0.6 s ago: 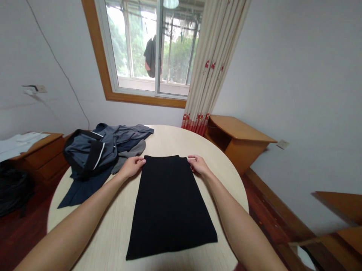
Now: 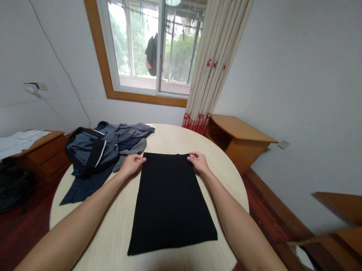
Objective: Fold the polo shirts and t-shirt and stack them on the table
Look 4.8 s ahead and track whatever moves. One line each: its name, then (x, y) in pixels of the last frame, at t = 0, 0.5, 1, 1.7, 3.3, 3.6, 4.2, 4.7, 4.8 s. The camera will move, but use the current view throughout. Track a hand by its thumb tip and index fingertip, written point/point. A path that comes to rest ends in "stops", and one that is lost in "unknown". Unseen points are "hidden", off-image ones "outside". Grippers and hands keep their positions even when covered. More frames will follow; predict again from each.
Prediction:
black t-shirt: (169, 200) (170, 201) (170, 201) (170, 197) (172, 166) (172, 161) (168, 165) stops
left hand: (148, 158)/(143, 163) (162, 172)/(164, 162) (158, 170)/(153, 158) (146, 188)/(146, 183) (147, 178)/(159, 173) (150, 172)/(155, 172) (152, 170)/(145, 152) (149, 178)/(149, 158) (147, 180)/(149, 158)
right hand: (187, 157)/(188, 155) (170, 170)/(169, 158) (181, 164)/(184, 157) (190, 177)/(191, 173) unknown

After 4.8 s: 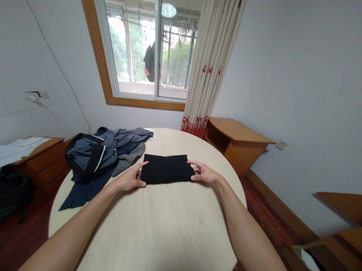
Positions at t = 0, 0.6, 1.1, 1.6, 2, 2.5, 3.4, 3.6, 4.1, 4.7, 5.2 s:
black t-shirt: (167, 169) (169, 185) (169, 184) (168, 183) (168, 181) (167, 183) (178, 165) (203, 156) (213, 154) stops
left hand: (146, 184)/(148, 162) (146, 177)/(146, 167) (147, 169)/(142, 173) (146, 165)/(145, 167) (146, 166)/(146, 166) (165, 184)/(161, 171) (146, 167)/(143, 159) (150, 172)/(147, 165) (153, 174)/(150, 167) (157, 174)/(153, 164) (130, 153)/(131, 159)
right hand: (191, 179)/(186, 164) (189, 173)/(191, 176) (188, 165)/(192, 170) (186, 164)/(183, 159) (188, 163)/(185, 157) (164, 177)/(166, 166) (174, 179)/(175, 163) (188, 160)/(197, 152) (195, 151)/(204, 146) (173, 166)/(175, 161) (176, 169)/(176, 163)

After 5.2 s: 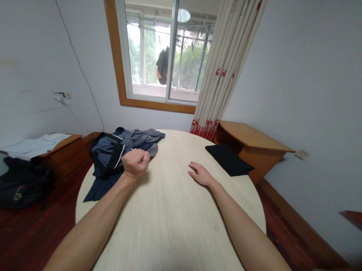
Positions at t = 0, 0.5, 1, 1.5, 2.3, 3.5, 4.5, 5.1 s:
gray polo shirt with black collar: (113, 152) (117, 150) (174, 174) (172, 182) (172, 213) (180, 201) (181, 193) (180, 192)
left hand: (148, 153)/(147, 158) (119, 149)/(119, 144) (173, 182)/(183, 181) (152, 157)/(155, 156) (163, 168)/(159, 168) (168, 177)/(164, 171) (147, 154)/(144, 149) (147, 156)/(146, 150)
right hand: (189, 172)/(188, 165) (189, 172)/(188, 166) (183, 175)/(184, 157) (188, 169)/(186, 177) (172, 181)/(173, 177) (195, 163)/(198, 162) (197, 164)/(197, 162) (193, 177)/(191, 175)

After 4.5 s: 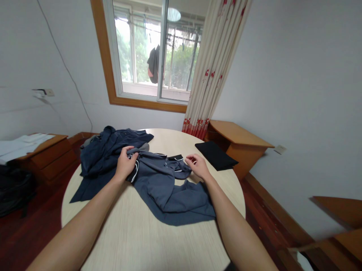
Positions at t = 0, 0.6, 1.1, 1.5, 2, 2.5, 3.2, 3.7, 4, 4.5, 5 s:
gray polo shirt with black collar: (171, 188) (171, 188) (170, 185) (170, 186) (171, 186) (173, 191) (173, 195) (175, 201) stops
left hand: (137, 153)/(134, 147) (137, 154)/(136, 148) (132, 151)/(131, 146) (161, 177)/(162, 167) (156, 184)/(159, 176) (169, 186)/(168, 188) (154, 169)/(154, 167) (162, 170)/(160, 176) (161, 176)/(161, 174) (156, 164)/(155, 164) (162, 178)/(160, 175)
right hand: (186, 160)/(186, 159) (183, 173)/(181, 171) (201, 155)/(200, 155) (180, 171)/(178, 166) (208, 150)/(204, 154) (181, 167)/(179, 163) (184, 169)/(191, 174) (184, 172)/(179, 163) (186, 170)/(181, 169) (190, 162)/(190, 162) (182, 171)/(178, 171)

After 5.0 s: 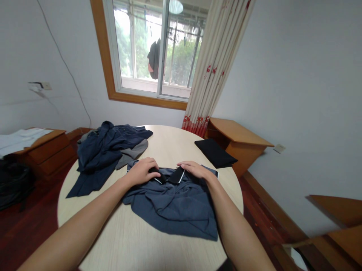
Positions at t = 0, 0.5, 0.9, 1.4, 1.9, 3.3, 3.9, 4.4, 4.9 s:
gray polo shirt with black collar: (173, 199) (173, 198) (172, 197) (173, 198) (172, 196) (181, 167) (177, 169) (174, 171) (173, 174)
left hand: (160, 174)/(158, 172) (148, 160)/(144, 162) (152, 169)/(154, 163) (161, 175)/(159, 169) (150, 157)/(149, 158) (172, 180)/(172, 170) (152, 180)/(147, 182) (151, 181)/(148, 179) (137, 197)/(134, 191)
right hand: (181, 168)/(177, 168) (188, 166)/(188, 164) (190, 160)/(188, 154) (191, 160)/(187, 155) (191, 157)/(188, 152) (183, 161)/(182, 154) (188, 160)/(187, 160) (187, 163)/(186, 159) (190, 169)/(190, 162)

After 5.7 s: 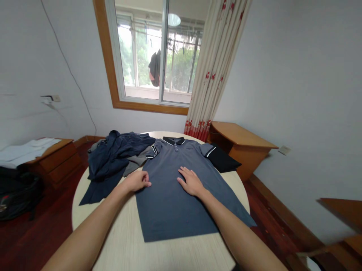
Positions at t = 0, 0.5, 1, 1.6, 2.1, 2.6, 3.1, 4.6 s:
gray polo shirt with black collar: (177, 188) (180, 187) (180, 185) (180, 191) (180, 189) (180, 189) (179, 188) (179, 199)
left hand: (152, 185)/(148, 184) (142, 188)/(138, 189) (151, 199)/(151, 198) (143, 210)/(140, 205) (165, 191)/(161, 178) (154, 191)/(151, 179) (144, 193)/(147, 193) (157, 170)/(155, 170)
right hand: (177, 178)/(177, 171) (204, 175)/(205, 170) (187, 174)/(187, 171) (188, 174)/(187, 172) (194, 177)/(196, 172) (213, 178)/(214, 174) (218, 181)/(218, 178) (217, 169)/(220, 163)

